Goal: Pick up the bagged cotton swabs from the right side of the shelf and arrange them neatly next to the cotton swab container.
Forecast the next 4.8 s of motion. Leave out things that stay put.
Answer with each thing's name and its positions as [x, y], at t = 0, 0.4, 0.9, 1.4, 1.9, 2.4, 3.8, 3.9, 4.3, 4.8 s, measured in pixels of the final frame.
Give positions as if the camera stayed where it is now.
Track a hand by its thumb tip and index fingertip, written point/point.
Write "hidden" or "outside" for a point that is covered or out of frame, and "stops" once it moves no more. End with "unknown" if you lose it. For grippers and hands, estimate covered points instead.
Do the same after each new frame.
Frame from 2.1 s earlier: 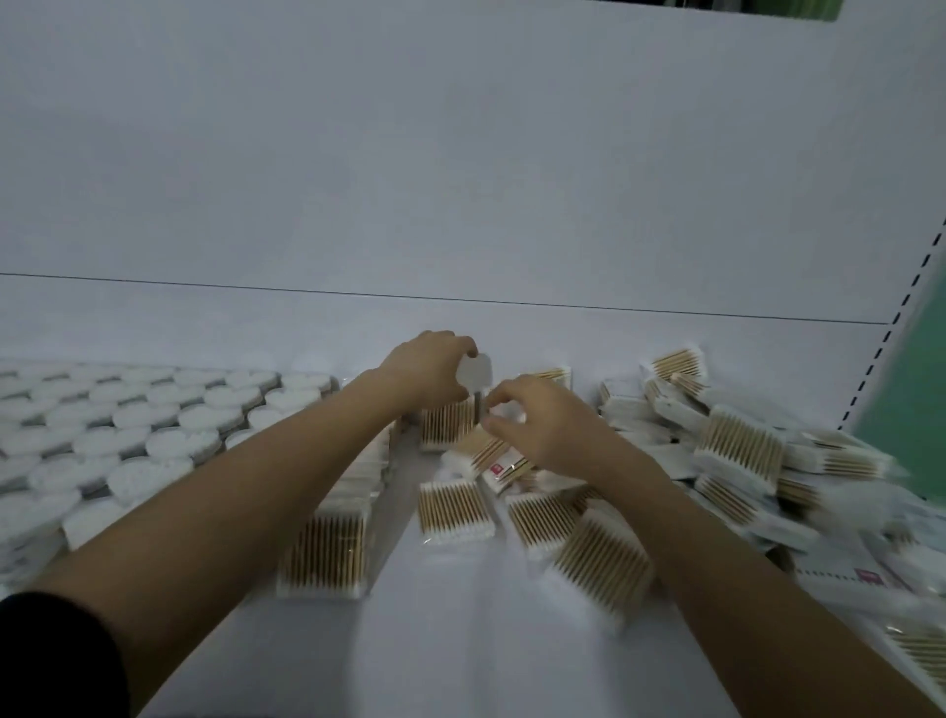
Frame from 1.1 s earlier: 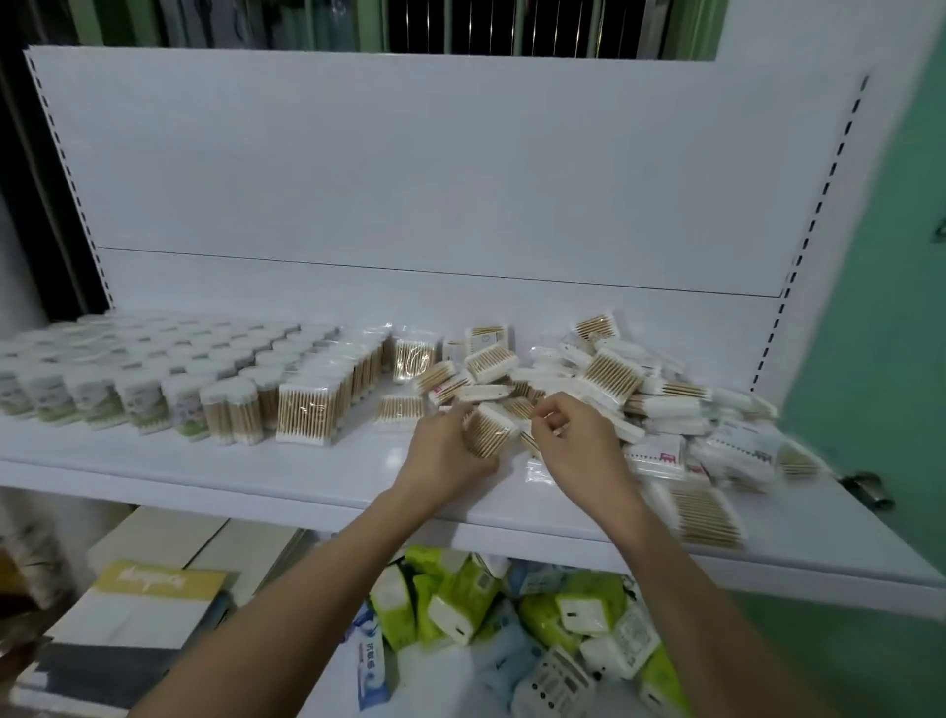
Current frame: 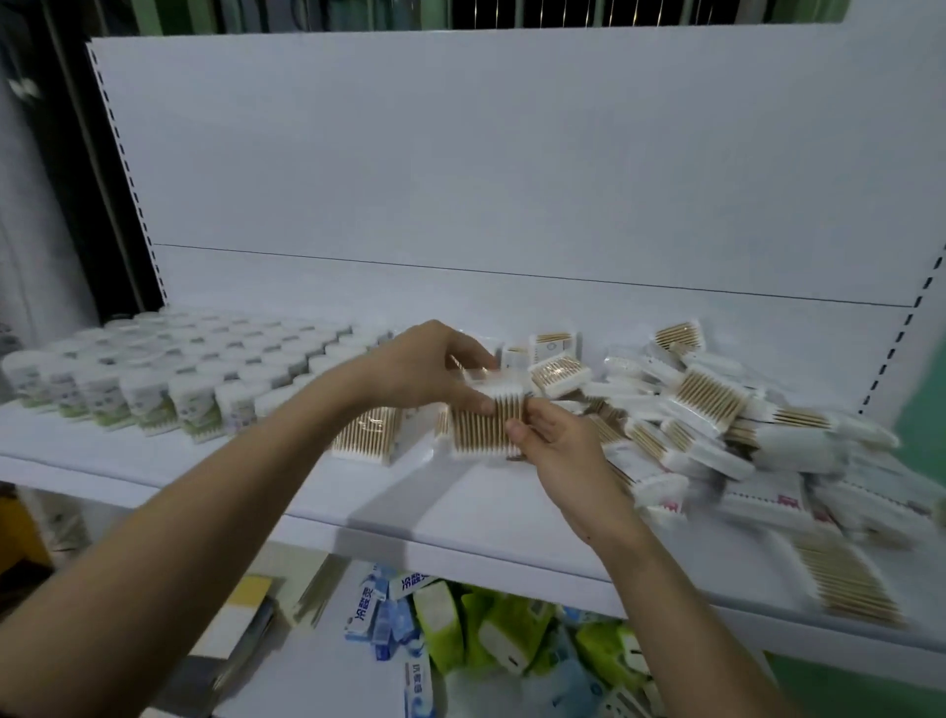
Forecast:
bag of cotton swabs: [486, 420] [454, 328] [470, 359] [470, 377] [465, 370] [465, 370] [465, 370] [465, 370] [465, 370] hidden
bag of cotton swabs: [460, 431] [460, 431] [460, 431] [460, 431] [460, 431] [473, 438] [478, 433] [465, 420] [452, 333] [459, 379]
bag of cotton swabs: [526, 437] [526, 437] [526, 437] [526, 437] [526, 437] [526, 437] [526, 437] [526, 437] [526, 437] [458, 444]
left hand: [496, 409]/[499, 368] [447, 315]/[450, 301] [472, 340]/[472, 326] [469, 356]/[479, 339] [481, 416]/[482, 398] [495, 467]/[460, 412] [474, 410]/[481, 359] [462, 400]/[473, 369] [440, 316]/[439, 306] [458, 351]/[466, 346]
right hand: [509, 423]/[495, 403] [502, 367]/[494, 367] [435, 414]/[459, 413] [444, 426]/[462, 406] [497, 420]/[499, 432] [512, 450]/[514, 475] [504, 439]/[506, 419] [494, 421]/[495, 403] [447, 409]/[451, 398] [446, 447]/[441, 418]

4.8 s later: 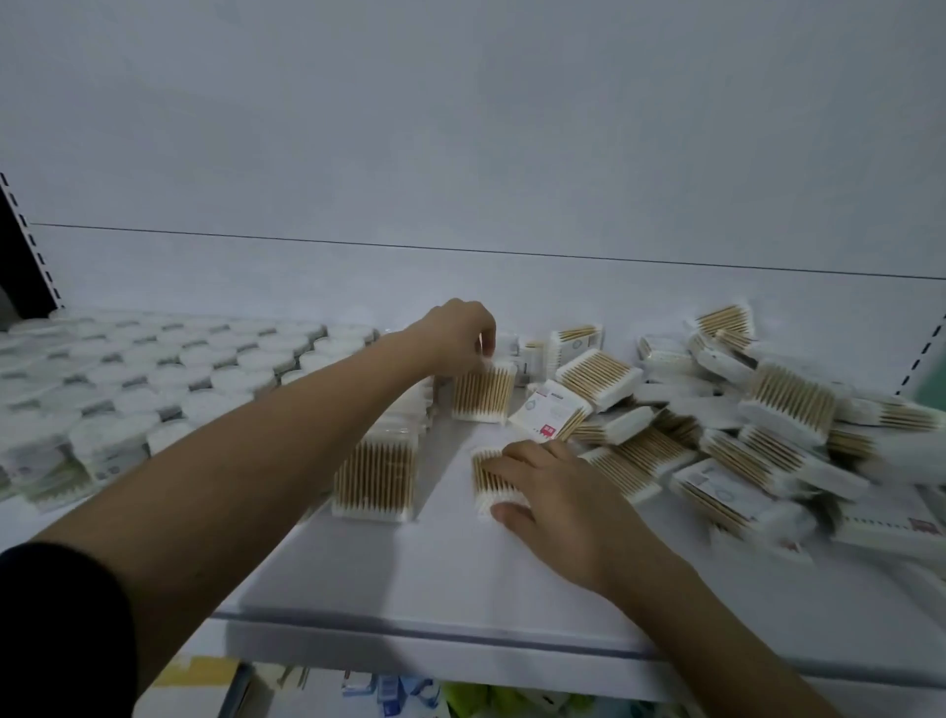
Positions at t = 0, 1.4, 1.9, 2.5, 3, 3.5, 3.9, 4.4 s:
bag of cotton swabs: [482, 391] [531, 411] [531, 411] hidden hidden hidden hidden hidden
bag of cotton swabs: [498, 480] [568, 534] [605, 550] [505, 413] [481, 408] stops
bag of cotton swabs: [746, 463] [746, 463] [746, 463] [746, 463] [746, 463] [746, 463] [746, 463] [726, 479]
left hand: [477, 355]/[486, 348] [569, 549]/[528, 463] [571, 502]/[562, 410] [495, 380]/[494, 358] [472, 385]/[486, 357] [518, 374]/[525, 315] [736, 457]/[707, 415] [772, 516]/[716, 464]
right hand: [492, 491]/[475, 449] [567, 507]/[574, 486] [583, 509]/[589, 485] [514, 493]/[504, 471] [477, 498]/[477, 453] [544, 427]/[532, 423] [771, 421]/[778, 445] [818, 500]/[776, 499]

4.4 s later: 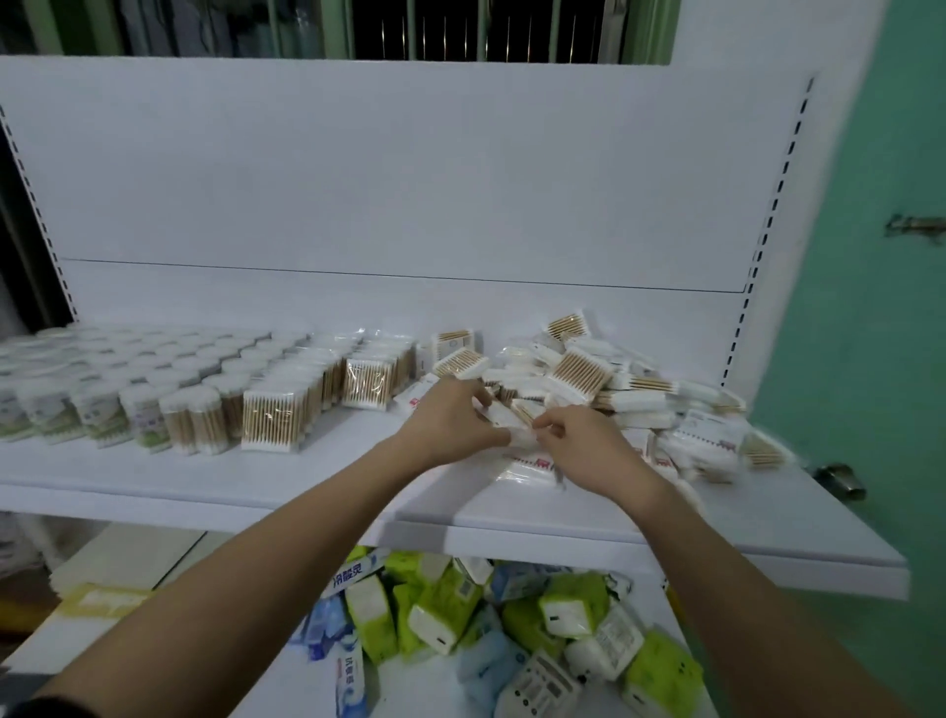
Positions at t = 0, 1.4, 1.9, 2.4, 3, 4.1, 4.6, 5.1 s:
bag of cotton swabs: [507, 422] [338, 387] [363, 392] [364, 396] [358, 387] [358, 387] [358, 387] hidden
bag of cotton swabs: [662, 503] [662, 503] [662, 503] [662, 503] [662, 503] [675, 507] [561, 483] [365, 400]
left hand: [510, 435]/[491, 408] [313, 378]/[322, 358] [353, 364]/[365, 356] [365, 359]/[377, 331] [437, 447]/[447, 434] [680, 546]/[686, 518] [566, 465]/[567, 415] [343, 388]/[356, 367]
right hand: [543, 426]/[529, 431] [372, 441]/[367, 446] [334, 445]/[343, 423] [334, 445]/[347, 429] [491, 470]/[498, 494] [732, 517]/[715, 530] [584, 464]/[571, 441] [401, 405]/[406, 392]

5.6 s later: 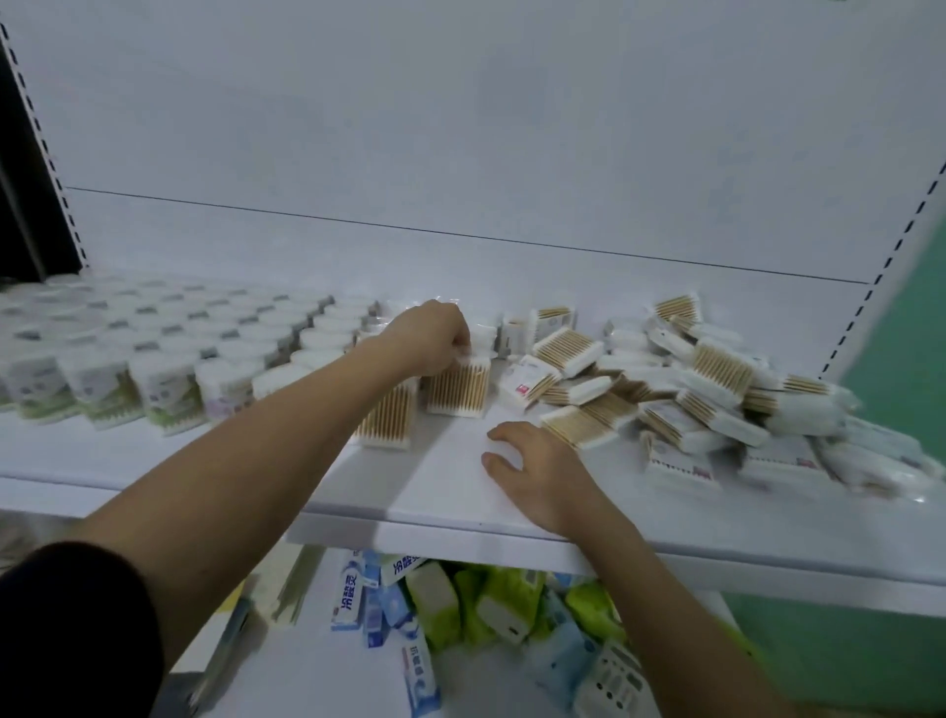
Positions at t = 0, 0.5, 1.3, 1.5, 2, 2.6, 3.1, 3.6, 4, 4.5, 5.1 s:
bag of cotton swabs: [551, 323] [551, 323] [555, 318] [554, 311] [563, 281] [501, 347] [456, 395] [458, 396] [455, 390] [455, 390] hidden
bag of cotton swabs: [576, 428] [576, 428] [576, 428] [576, 428] [576, 428] [576, 428] [576, 428] [576, 428] [576, 428] [576, 422] [624, 435]
left hand: [449, 351]/[466, 342] [478, 349]/[499, 315] [546, 318]/[541, 296] [544, 302]/[550, 292] [534, 276]/[545, 270] [502, 335]/[502, 310] [465, 382]/[475, 354] [457, 356]/[483, 337] [547, 431]/[540, 396] [601, 448]/[554, 396] [617, 475]/[585, 377]
right hand: [488, 450]/[490, 428] [496, 447]/[489, 436] [601, 283]/[602, 300] [606, 279]/[599, 291] [582, 278]/[562, 295] [518, 374]/[514, 366] [496, 444]/[495, 438] [498, 440]/[497, 434] [580, 430]/[569, 437] [629, 436]/[629, 459] [645, 443]/[650, 444]

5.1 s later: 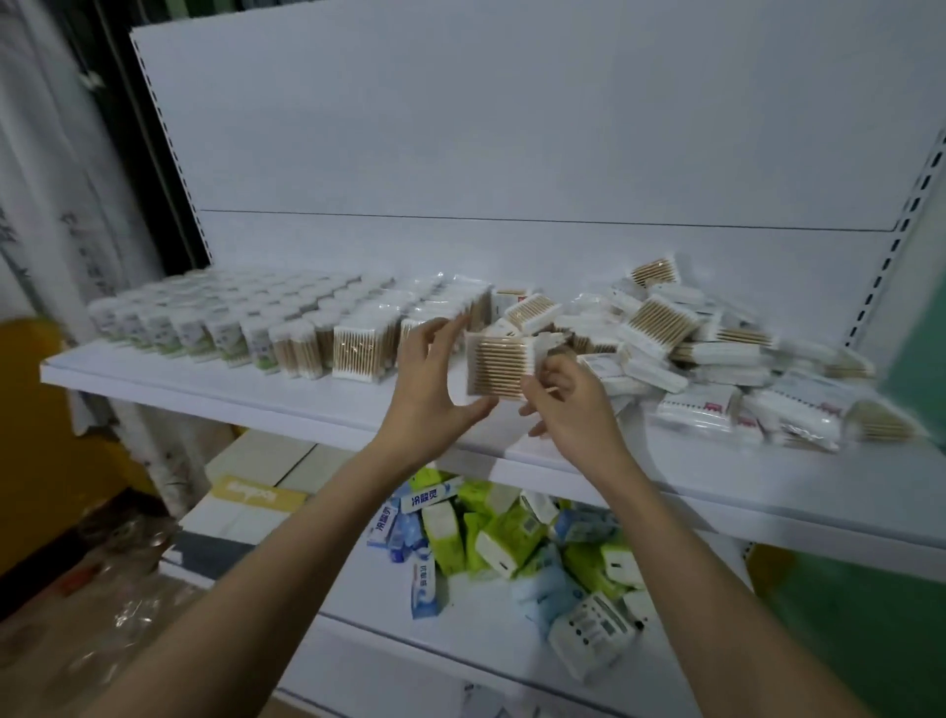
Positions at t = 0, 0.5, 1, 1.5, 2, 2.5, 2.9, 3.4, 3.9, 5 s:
bag of cotton swabs: [501, 366] [478, 363] [405, 340] [397, 351] [392, 343] [394, 342] [394, 342] [394, 342] [394, 342] hidden
bag of cotton swabs: [532, 312] [532, 312] [532, 312] [532, 312] [532, 312] [532, 312] [540, 306] [526, 305] [457, 276] [406, 356]
left hand: [493, 398]/[466, 318] [462, 368]/[464, 331] [405, 326]/[414, 308] [412, 325]/[424, 322] [412, 336]/[436, 306] [507, 308]/[511, 283] [544, 318]/[533, 285] [519, 300]/[513, 271] [454, 288]/[441, 265] [405, 346]/[425, 314]
right hand: [524, 375]/[527, 375] [491, 380]/[500, 357] [453, 381]/[475, 363] [468, 395]/[481, 383] [465, 396]/[476, 383] [513, 306]/[521, 318] [552, 284]/[562, 298] [566, 273]/[558, 276] [477, 280]/[487, 279] [454, 388]/[458, 389]

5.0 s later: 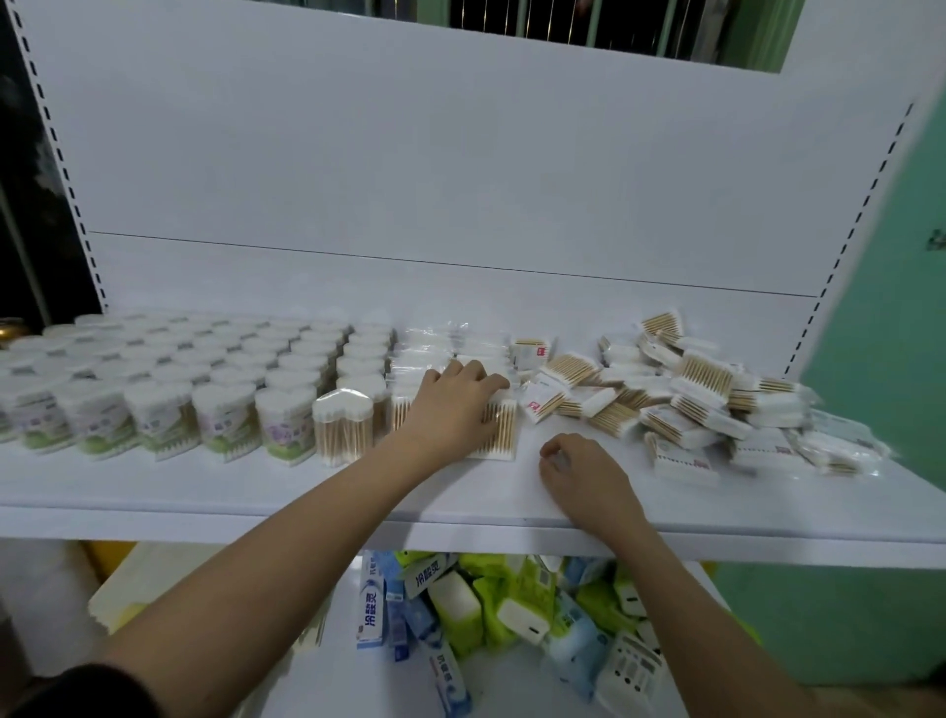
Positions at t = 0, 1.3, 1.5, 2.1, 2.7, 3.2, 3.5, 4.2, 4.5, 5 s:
bag of cotton swabs with red label: [541, 395] [558, 386] [563, 376] [631, 320] [586, 297] [533, 285] [530, 304] [525, 356] [534, 357] [572, 352]
left hand: [490, 415]/[504, 377] [563, 397]/[549, 381] [566, 388]/[552, 366] [657, 299]/[619, 306] [575, 295]/[568, 283] [521, 275]/[519, 261] [525, 298]/[526, 280] [532, 330]/[537, 330] [540, 335]/[547, 320] [611, 394]/[600, 372]
right hand: [547, 456]/[542, 456] [601, 341]/[599, 353] [609, 340]/[604, 347] [641, 325]/[637, 308] [600, 320]/[598, 317] [529, 352]/[528, 341] [530, 367]/[535, 367] [528, 352]/[535, 356] [559, 316]/[561, 328] [619, 370]/[617, 381]

